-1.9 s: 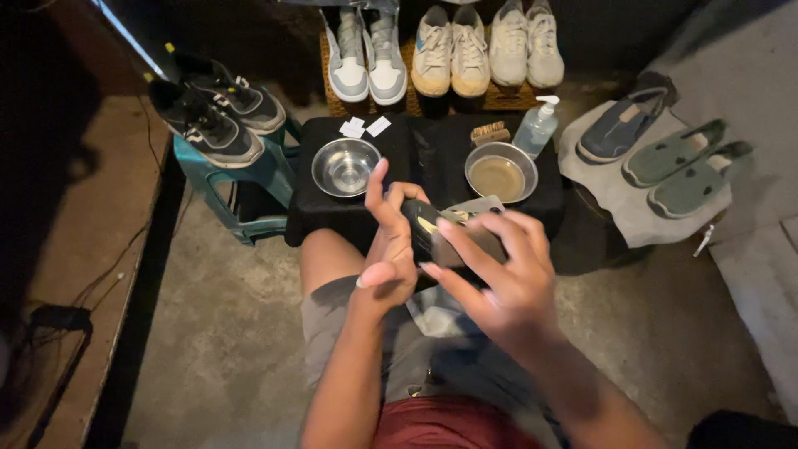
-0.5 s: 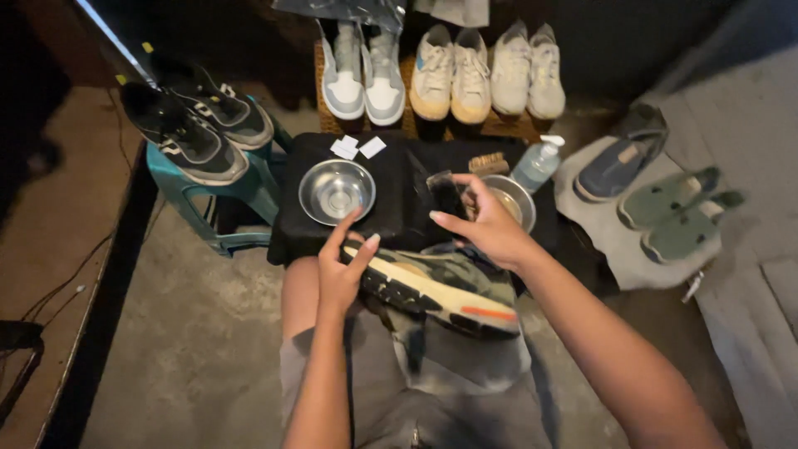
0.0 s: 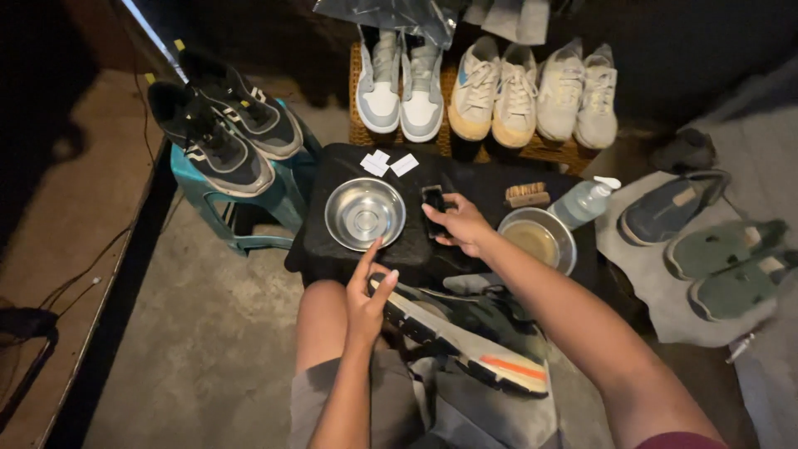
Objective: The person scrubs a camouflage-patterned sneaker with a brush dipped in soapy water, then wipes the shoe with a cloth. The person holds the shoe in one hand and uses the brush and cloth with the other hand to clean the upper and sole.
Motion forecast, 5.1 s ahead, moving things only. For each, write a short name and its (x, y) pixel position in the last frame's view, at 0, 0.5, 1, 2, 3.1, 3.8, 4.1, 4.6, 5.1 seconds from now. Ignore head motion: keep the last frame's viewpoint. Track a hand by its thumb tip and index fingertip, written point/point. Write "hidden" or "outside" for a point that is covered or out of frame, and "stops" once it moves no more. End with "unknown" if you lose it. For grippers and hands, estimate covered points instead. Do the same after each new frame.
camouflage sneaker: (464, 331) (466, 330) (464, 330) (482, 351) (495, 354) (506, 370) (520, 356) (534, 338) (566, 366)
black scrubbing brush: (434, 210) (419, 223) stops
grey wiping cloth: (493, 412) (493, 412) (493, 412) (493, 412) outside (610, 397) (628, 370) (618, 335) (639, 395)
left hand: (394, 274)/(378, 239) (394, 272)/(384, 240) (396, 274)/(383, 237) (430, 351)/(417, 261) (443, 388)/(393, 288) (470, 416)/(370, 322) outside/(393, 322) (485, 392)/(415, 300) (492, 418)/(437, 320)
right hand: (424, 207)/(440, 200) (420, 214)/(424, 213) (428, 222)/(421, 193) (619, 385)/(601, 321) outside/(760, 317) (579, 442)/(622, 429) (513, 414)/(532, 410) (561, 357)/(578, 347) (560, 334)/(596, 349)

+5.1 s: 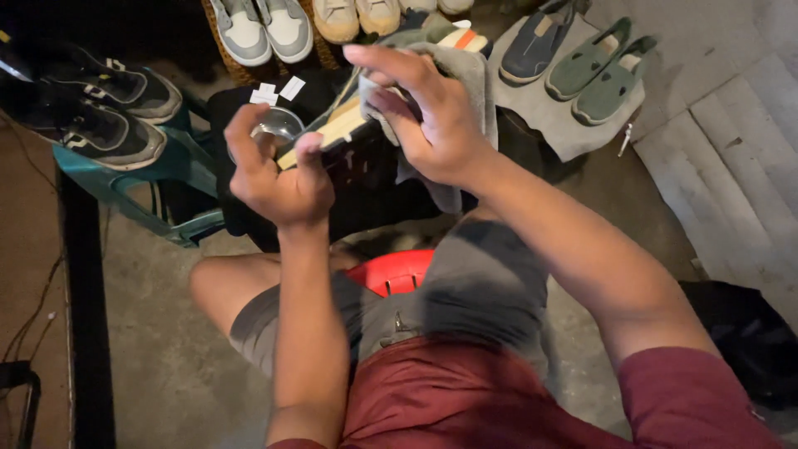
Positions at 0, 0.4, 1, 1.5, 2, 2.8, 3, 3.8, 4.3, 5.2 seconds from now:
camouflage sneaker: (368, 100) (377, 109) (379, 116) (376, 100) (387, 141) (392, 154) (369, 135) (352, 150) (374, 155) (357, 157)
grey wiping cloth: (449, 118) (421, 122) (452, 145) (415, 146) (420, 192) (425, 199) (415, 237) (430, 235) (424, 235) (451, 238)
left hand: (312, 145)/(267, 110) (342, 151)/(276, 116) (333, 190)/(287, 136) (332, 175)/(307, 115) (350, 212)/(319, 126) (368, 246)/(303, 134) (379, 240)/(296, 127) (376, 237)/(277, 122) (345, 247)/(289, 178) (253, 241)/(265, 207)
right hand: (381, 99)/(360, 57) (359, 124)/(333, 97) (362, 144)/(336, 139) (350, 160)/(299, 155) (367, 183)/(339, 174) (339, 206)/(316, 197) (361, 235)/(321, 186) (388, 183)/(374, 179) (391, 238)/(371, 215) (417, 146)/(407, 151)

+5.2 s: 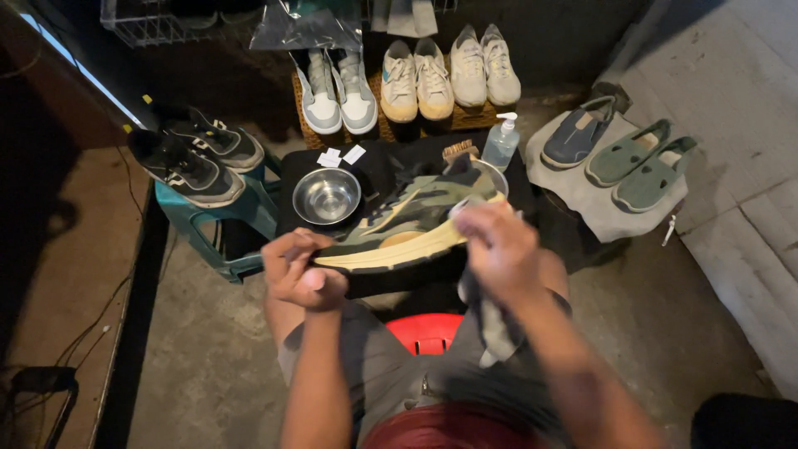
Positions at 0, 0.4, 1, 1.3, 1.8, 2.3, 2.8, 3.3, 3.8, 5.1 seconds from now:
camouflage sneaker: (411, 222) (403, 221) (407, 220) (402, 222) (409, 229) (392, 235) (401, 234) (419, 224) (435, 232) (432, 237)
grey wiping cloth: (489, 306) (491, 307) (484, 324) (500, 281) (521, 239) (466, 249) (488, 233) (505, 243) (511, 239) (484, 178)
left hand: (315, 283)/(326, 256) (288, 283)/(302, 260) (288, 277)/(313, 255) (281, 276)/(302, 253) (291, 263)/(300, 227) (272, 252)/(296, 235) (307, 275)/(303, 248) (420, 279)/(378, 207) (446, 317)/(460, 227) (458, 192)/(456, 160)
right hand: (464, 218)/(456, 222) (487, 214)/(480, 216) (458, 248)/(438, 242) (515, 181)/(515, 162) (511, 157)/(516, 127) (415, 235)/(418, 208) (457, 237)/(477, 144) (479, 206)/(483, 151) (484, 203)/(488, 165) (477, 160)/(475, 129)

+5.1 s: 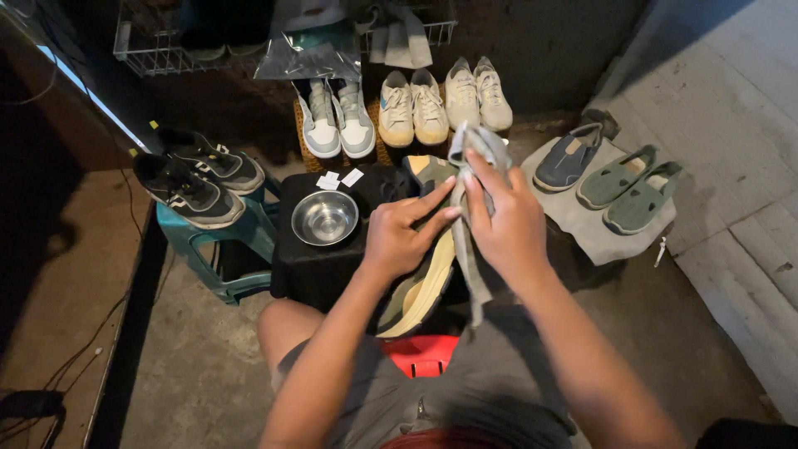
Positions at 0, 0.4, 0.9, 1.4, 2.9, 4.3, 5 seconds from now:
camouflage sneaker: (426, 256) (431, 248) (415, 236) (410, 245) (433, 268) (406, 223) (400, 241)
grey wiping cloth: (476, 200) (479, 178) (459, 203) (446, 217) (430, 189) (431, 263) (450, 264)
left hand: (452, 212)/(449, 182) (442, 205)/(445, 182) (416, 191)/(413, 169) (409, 198)/(404, 178) (397, 213)/(399, 193) (359, 179)/(375, 157) (383, 190)/(360, 179)
right hand: (469, 182)/(466, 153) (459, 203)/(463, 171) (442, 215)/(446, 208) (428, 240)/(433, 230) (428, 211)/(425, 193) (435, 268)/(428, 274) (431, 249)/(421, 239)

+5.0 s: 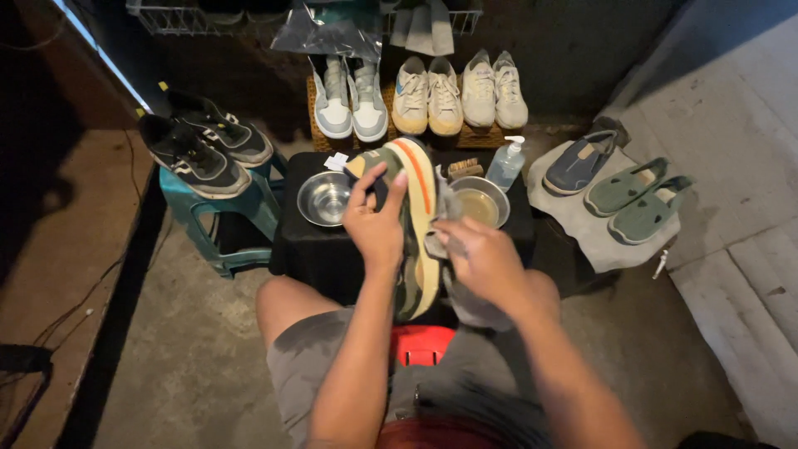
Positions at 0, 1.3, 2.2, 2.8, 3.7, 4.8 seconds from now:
camouflage sneaker: (411, 228) (403, 232) (435, 232) (412, 241) (408, 251) (419, 255)
grey wiping cloth: (459, 256) (425, 206) (454, 169) (436, 229) (435, 229) (443, 208)
left hand: (400, 175)/(377, 162) (375, 176)/(359, 166) (433, 197)/(423, 188) (386, 188)/(381, 182) (377, 198)/(372, 195) (402, 203)/(398, 194)
right hand: (442, 240)/(432, 228) (420, 236)/(429, 212) (449, 166)/(452, 150) (433, 243)/(437, 219) (432, 260)/(431, 225) (432, 222)/(443, 197)

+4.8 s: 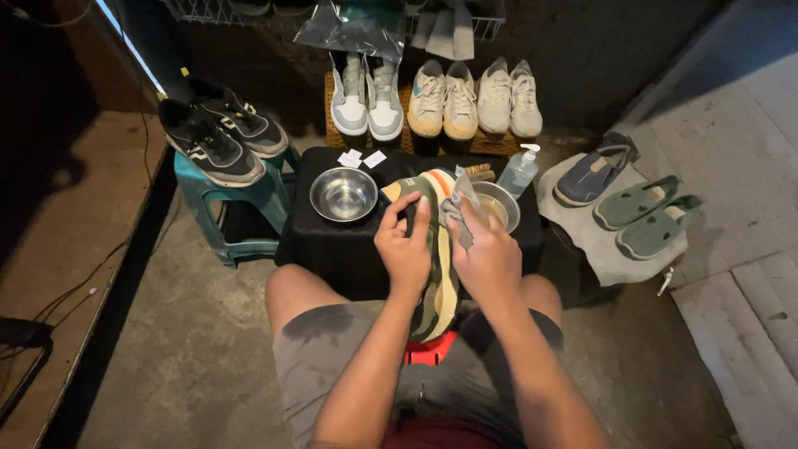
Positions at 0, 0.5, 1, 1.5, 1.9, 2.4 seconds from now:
camouflage sneaker: (434, 254) (430, 239) (417, 241) (437, 252) (409, 244) (429, 261)
grey wiping cloth: (460, 210) (469, 282) (458, 293) (464, 243) (436, 260) (447, 212)
left hand: (421, 203)/(417, 193) (420, 197)/(416, 188) (389, 194)/(384, 188) (424, 200)/(418, 193) (378, 198)/(374, 194) (410, 202)/(406, 197)
right hand: (448, 223)/(460, 199) (445, 257)/(446, 220) (441, 272)/(439, 240) (455, 201)/(460, 178) (439, 281)/(428, 247) (445, 242)/(429, 206)

